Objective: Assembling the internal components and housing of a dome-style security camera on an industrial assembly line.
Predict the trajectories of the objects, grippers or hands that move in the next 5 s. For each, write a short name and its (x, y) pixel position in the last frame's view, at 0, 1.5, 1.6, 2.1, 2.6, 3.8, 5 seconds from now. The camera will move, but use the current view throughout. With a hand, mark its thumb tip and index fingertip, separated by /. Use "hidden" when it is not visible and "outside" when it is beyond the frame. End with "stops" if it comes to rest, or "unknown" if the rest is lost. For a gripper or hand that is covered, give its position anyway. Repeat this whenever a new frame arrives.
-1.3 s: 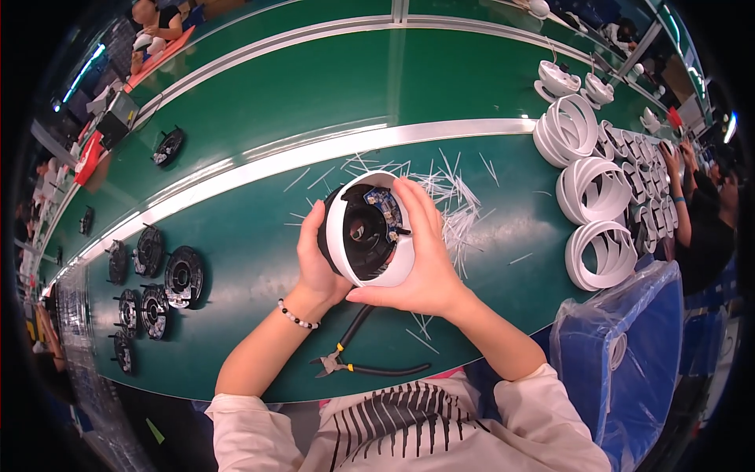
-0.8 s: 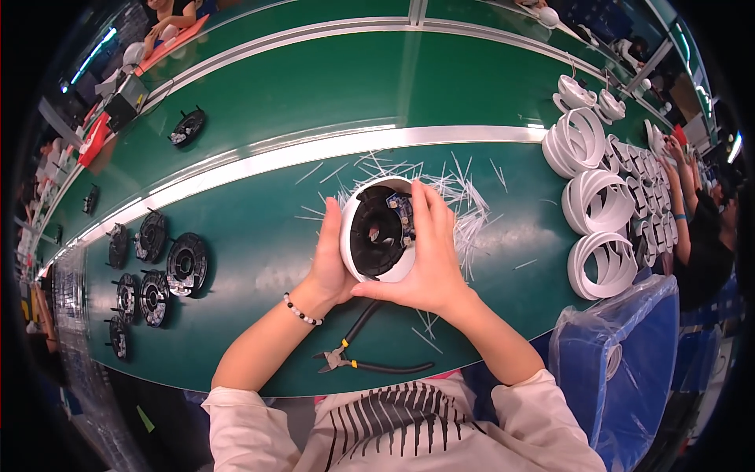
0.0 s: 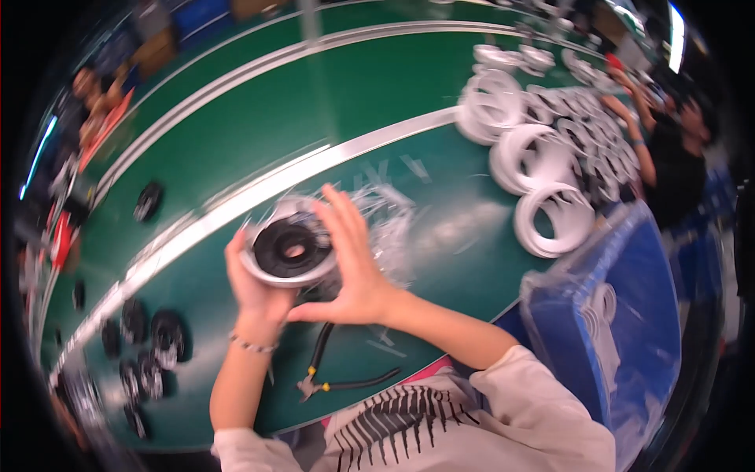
white housing ring: (289, 248) (418, 79) stops
black disc with circuit board: (290, 247) (417, 77) stops
white housing ring: (557, 218) (326, 357) (332, 356) (325, 367) (268, 297) (264, 335) (193, 228)
black disc with circuit board: (169, 337) (164, 347) (161, 337) (204, 326) (255, 305) (258, 336) (191, 231)
left hand: (241, 231)/(282, 211) (165, 324)/(154, 312) (164, 316)/(151, 307) (201, 299)/(199, 286) (251, 310)/(253, 284) (210, 317)/(252, 287) (167, 228)/(187, 213)
right hand: (294, 307)/(320, 201) (358, 403)/(340, 400) (362, 402)/(345, 398) (358, 396)/(282, 363) (277, 350)/(280, 234) (285, 382)/(244, 293) (429, 231)/(448, 181)

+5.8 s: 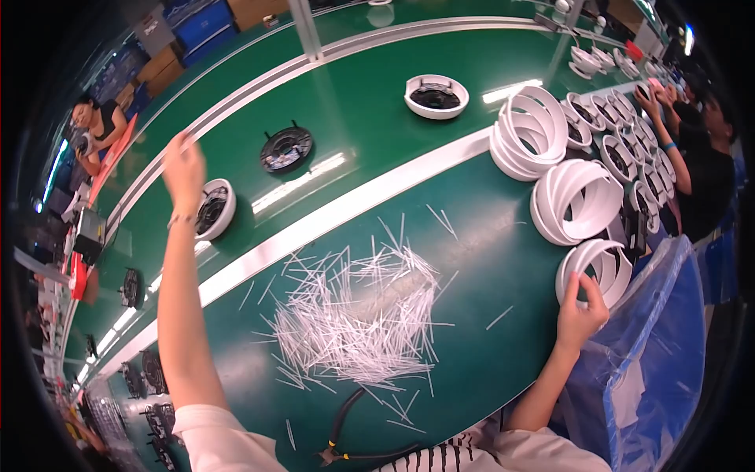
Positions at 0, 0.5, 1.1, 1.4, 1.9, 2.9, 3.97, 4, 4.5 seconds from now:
white housing ring: (595, 274) (550, 323) (350, 427) (338, 443) (248, 411) (258, 425) (248, 443) (245, 441) (259, 428)
black disc with circuit board: (285, 150) (298, 142) (247, 323) (254, 326) (279, 343) (284, 393) (273, 407) stops
left hand: (192, 139)/(188, 134) (282, 141)/(269, 132) (226, 359)/(217, 348) (231, 368)/(220, 355) (282, 405)/(254, 362) (220, 383)/(258, 368) (219, 398)/(253, 374) (219, 394)/(254, 370) (227, 391)/(253, 376)
right hand: (575, 275)/(579, 272) (514, 385)/(524, 374) (379, 466)/(366, 460) (382, 463)/(316, 420) (273, 430)/(271, 332) (289, 448)/(249, 386) (303, 467)/(240, 365) (304, 471)/(245, 352) (294, 455)/(248, 394)

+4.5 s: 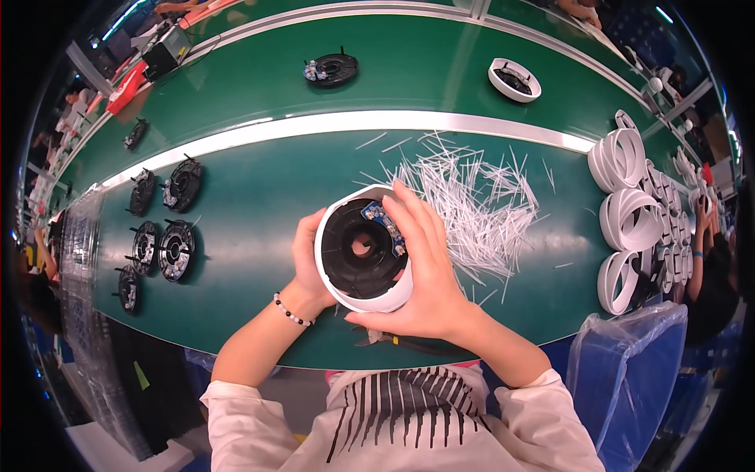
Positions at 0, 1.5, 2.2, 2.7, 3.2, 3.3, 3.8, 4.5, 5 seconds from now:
white housing ring: (365, 249) (389, 165) (323, 72) (391, 55) stops
black disc with circuit board: (363, 247) (389, 170) (322, 73) (390, 56) stops
white housing ring: (619, 281) (619, 281) (625, 279) (635, 283) (409, 292) (404, 291) (403, 297) (401, 203) (373, 236)
black disc with circuit board: (332, 70) (332, 70) (332, 70) (442, 60) (441, 77) (409, 101) (328, 174) (376, 202) (366, 237)
left hand: (317, 208)/(370, 200) (318, 148)/(355, 145) (277, 67)/(278, 63) (417, 55)/(411, 37) (401, 80)/(397, 71) (367, 105)/(362, 95) (312, 189)/(299, 169) (377, 239)/(359, 183) (325, 190)/(379, 194)
right hand: (358, 310)/(394, 197) (417, 252)/(476, 160) (610, 268)/(618, 271) (616, 287)/(617, 282) (418, 350)/(412, 333) (407, 350)/(405, 337) (388, 343)/(401, 247) (372, 255)/(454, 158) (365, 299)/(423, 168)

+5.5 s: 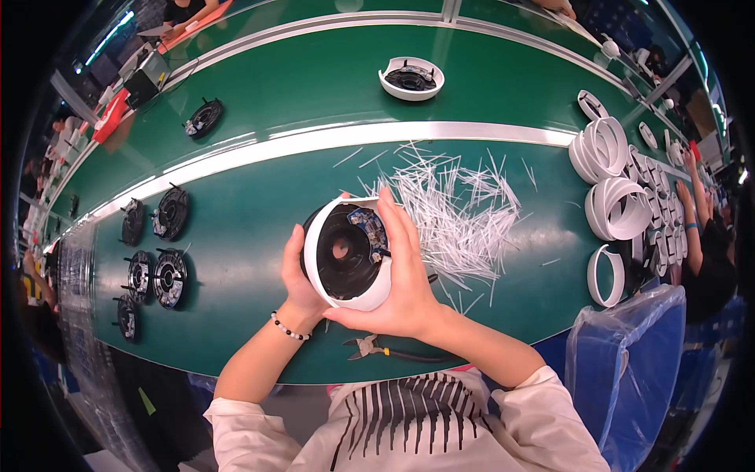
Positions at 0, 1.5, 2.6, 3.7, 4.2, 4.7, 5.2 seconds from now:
white housing ring: (349, 254) (364, 149) (504, 87) stops
black disc with circuit board: (344, 249) (355, 152) (504, 88) stops
white housing ring: (606, 275) (606, 275) (423, 289) (368, 318) (370, 238) (356, 265) (358, 270)
black disc with circuit board: (204, 118) (204, 118) (273, 102) (312, 202) (348, 243) (357, 265) (363, 271)
left hand: (300, 224)/(350, 198) (313, 127)/(339, 121) (271, 94)/(259, 84) (308, 210)/(291, 186) (304, 244)/(353, 211) (306, 215)/(356, 211) (290, 222)/(358, 218)
right hand: (335, 310)/(389, 198) (512, 258)/(545, 221) (434, 358)/(430, 346) (387, 354)/(370, 246) (361, 298)/(403, 178) (359, 316)/(376, 201) (363, 321)/(373, 209)

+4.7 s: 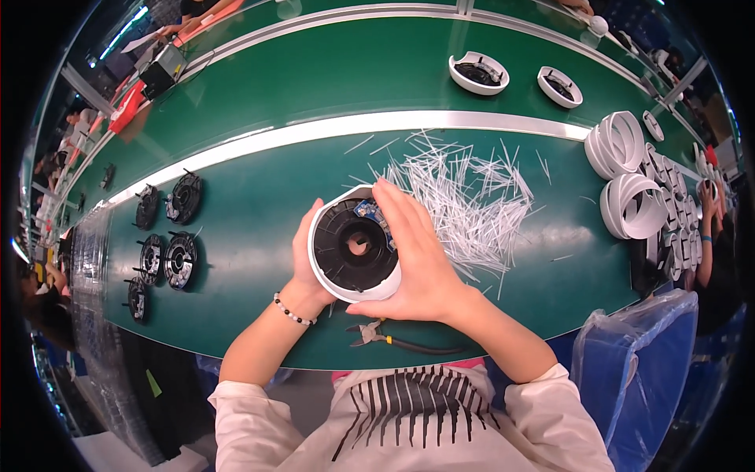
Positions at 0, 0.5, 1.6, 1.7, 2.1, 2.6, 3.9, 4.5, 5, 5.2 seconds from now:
white housing ring: (355, 244) (354, 250) (349, 82) (492, 78) stops
black disc with circuit board: (356, 244) (357, 250) (347, 83) (492, 79) stops
white housing ring: (637, 206) (637, 206) (633, 207) (632, 212) (646, 173) (397, 299) (411, 199) (390, 224) (375, 240) (369, 234)
black disc with circuit board: (184, 197) (184, 197) (184, 197) (184, 197) (184, 197) (190, 201) (371, 201) (376, 231) (377, 243) (370, 236)
left hand: (315, 199)/(365, 197) (298, 205)/(366, 204) (336, 67)/(338, 69) (329, 76)/(315, 75) (183, 185)/(175, 167) (210, 187)/(199, 168) (371, 219)/(352, 177) (327, 196)/(376, 192) (304, 211)/(380, 199) (332, 250)/(377, 205)
right hand: (363, 301)/(382, 185) (367, 307)/(379, 193) (628, 188)/(627, 202) (628, 192)/(628, 202) (630, 204)/(634, 197) (412, 352)/(404, 343) (393, 210)/(441, 156) (361, 285)/(418, 177) (357, 299)/(405, 184) (349, 294)/(416, 173)

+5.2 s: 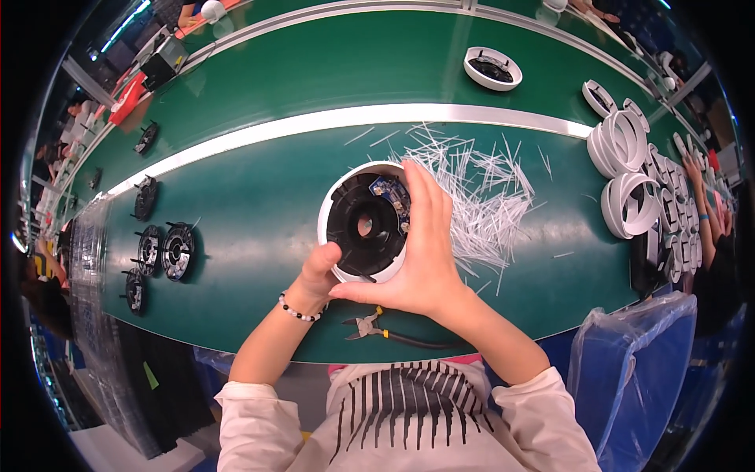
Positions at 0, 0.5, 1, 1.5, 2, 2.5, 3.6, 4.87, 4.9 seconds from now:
white housing ring: (366, 223) (423, 162) (385, 75) (389, 68) stops
black disc with circuit board: (367, 224) (422, 167) (382, 76) (390, 68) stops
white housing ring: (635, 205) (635, 205) (638, 204) (634, 203) (510, 201) (396, 299) (384, 207) (369, 225) (365, 225)
black disc with circuit board: (179, 251) (179, 251) (179, 251) (179, 251) (184, 249) (190, 213) (379, 212) (365, 224) (364, 224)
left hand: (328, 239)/(376, 194) (331, 144)/(369, 133) (330, 69)/(342, 72) (265, 122)/(256, 111) (178, 249)/(168, 222) (187, 209)/(177, 195) (348, 187)/(368, 180) (300, 209)/(376, 184) (307, 215)/(373, 181)
right hand: (346, 285)/(416, 162) (389, 270)/(488, 153) (617, 191)/(637, 195) (632, 188)/(630, 199) (487, 265)/(498, 253) (412, 358)/(377, 318) (372, 272)/(433, 150) (359, 290)/(410, 170) (355, 287)/(409, 170)

